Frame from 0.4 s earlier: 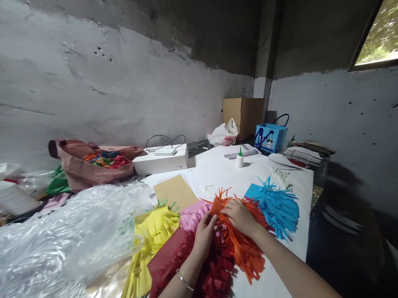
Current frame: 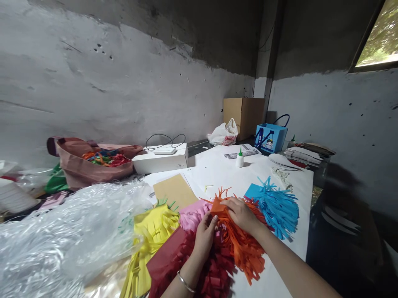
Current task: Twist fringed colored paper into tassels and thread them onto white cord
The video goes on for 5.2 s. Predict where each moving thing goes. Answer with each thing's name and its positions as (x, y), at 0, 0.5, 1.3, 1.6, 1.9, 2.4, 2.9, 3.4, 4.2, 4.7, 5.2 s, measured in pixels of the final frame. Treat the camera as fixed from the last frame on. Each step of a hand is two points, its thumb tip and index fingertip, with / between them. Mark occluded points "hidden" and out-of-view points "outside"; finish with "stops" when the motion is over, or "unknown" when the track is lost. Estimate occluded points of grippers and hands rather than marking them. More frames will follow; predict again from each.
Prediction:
right hand: (230, 209)/(220, 206) (225, 219)/(224, 220) (224, 213)/(224, 217) (225, 214)/(226, 218) (224, 214)/(227, 218) (223, 214)/(226, 217) (224, 215)/(224, 218) (223, 215)/(224, 218) (223, 215)/(224, 217) (223, 213)/(225, 217) (224, 210)/(225, 214)

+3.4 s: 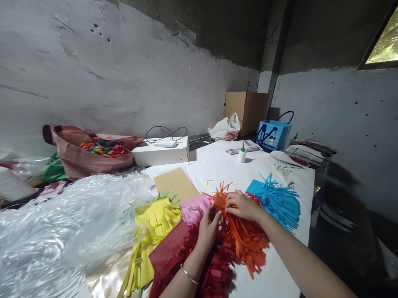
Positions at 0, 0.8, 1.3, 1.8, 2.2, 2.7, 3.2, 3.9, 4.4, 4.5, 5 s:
right hand: (225, 210)/(226, 212) (225, 210)/(226, 212) (226, 208)/(227, 211) (226, 204)/(227, 209) (225, 203)/(226, 207) (221, 211)/(215, 198) (221, 213)/(210, 202) (220, 212)/(210, 201) (220, 212)/(214, 203) stops

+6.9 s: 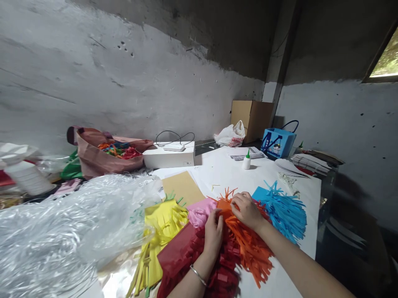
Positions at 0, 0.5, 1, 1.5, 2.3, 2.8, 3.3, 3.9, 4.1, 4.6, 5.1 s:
orange fringed paper sheet: hidden hidden (230, 210) (233, 222) (244, 187) (282, 175) hidden hidden hidden hidden hidden
stack of orange fringed paper: (249, 236) (249, 240) (248, 236) (252, 244) stops
left hand: (223, 214)/(223, 210) (221, 214)/(220, 208) (222, 216)/(221, 206) (220, 208)/(225, 208) (223, 208)/(220, 208) (232, 195)/(224, 185) outside unknown
right hand: (233, 204)/(231, 207) (223, 211)/(222, 211) (227, 195)/(225, 197) (226, 199)/(225, 199) (251, 162)/(254, 156) (292, 172)/(285, 173) unknown

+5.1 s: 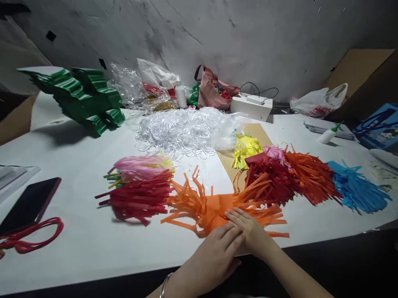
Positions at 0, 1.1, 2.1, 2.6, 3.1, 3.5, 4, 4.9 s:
orange fringed paper sheet: (219, 211) (224, 214) (223, 208) (225, 206) (219, 208) (221, 208) (223, 204) (219, 201)
orange fringed paper sheet: (215, 222) (225, 222) (224, 213) stops
left hand: (238, 261)/(248, 239) (212, 233)/(216, 234) (211, 205)/(211, 213) (211, 199)/(210, 206) (210, 201)/(214, 199) (214, 211)/(217, 211) (210, 204)/(211, 208) (210, 198)/(213, 201)
right hand: (231, 229)/(225, 223) (238, 230)/(237, 233) (234, 203)/(236, 213) (240, 197)/(238, 197) (226, 213)/(224, 217) (225, 213)/(223, 213) (236, 203)/(235, 206) (225, 202)/(225, 208)

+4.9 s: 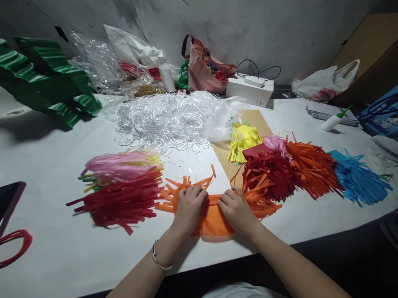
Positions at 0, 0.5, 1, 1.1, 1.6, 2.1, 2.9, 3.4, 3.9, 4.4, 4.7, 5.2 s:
orange fringed paper sheet: (213, 201) (215, 205) (221, 202) (221, 202) (214, 203) (214, 201) (217, 204) (220, 202) (218, 200) (227, 176) (270, 162) (292, 186)
orange fringed paper sheet: (215, 223) (215, 223) (215, 223) (215, 223) (215, 223) (215, 223) (215, 223) (215, 223) (215, 223) (215, 223) (226, 210) (231, 213)
left hand: (203, 198)/(206, 201) (205, 208)/(210, 212) (204, 202)/(204, 207) (205, 201)/(203, 206) (208, 206)/(210, 209) (210, 207)/(210, 208) (206, 210)/(207, 215) (205, 205)/(206, 210) (208, 204)/(211, 211) (213, 216)/(222, 213) (211, 216)/(215, 198) (213, 214)/(218, 212)
right hand: (220, 202)/(221, 208) (226, 207)/(226, 212) (237, 199)/(235, 203) (236, 198)/(235, 201) (221, 204)/(220, 210) (215, 203)/(216, 207) (232, 203)/(229, 208) (232, 199)/(232, 201) (225, 205)/(224, 209) (231, 173)/(230, 177) (283, 147)/(278, 149) (317, 199)/(302, 193)

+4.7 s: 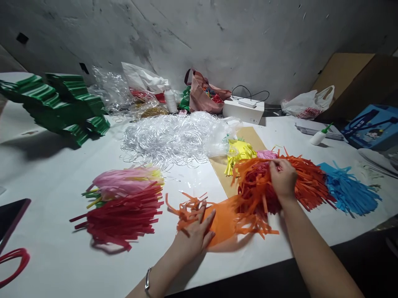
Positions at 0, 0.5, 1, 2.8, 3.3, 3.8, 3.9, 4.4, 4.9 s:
orange fringed paper sheet: (262, 175) (279, 196) (249, 264) hidden hidden (239, 192) (246, 193) (232, 218) (232, 235)
orange fringed paper sheet: (223, 222) (226, 222) (231, 229) hidden hidden hidden hidden hidden hidden
left hand: (209, 231)/(214, 212) (211, 226)/(216, 225) (249, 264)/(245, 269) (220, 144)/(218, 141) (220, 136)/(219, 134) (235, 153)/(231, 161) (235, 173)/(235, 177) (225, 222)/(225, 217) (223, 237)/(230, 236)
right hand: (273, 161)/(269, 163) (300, 207)/(287, 202) (266, 264)/(248, 254) unknown

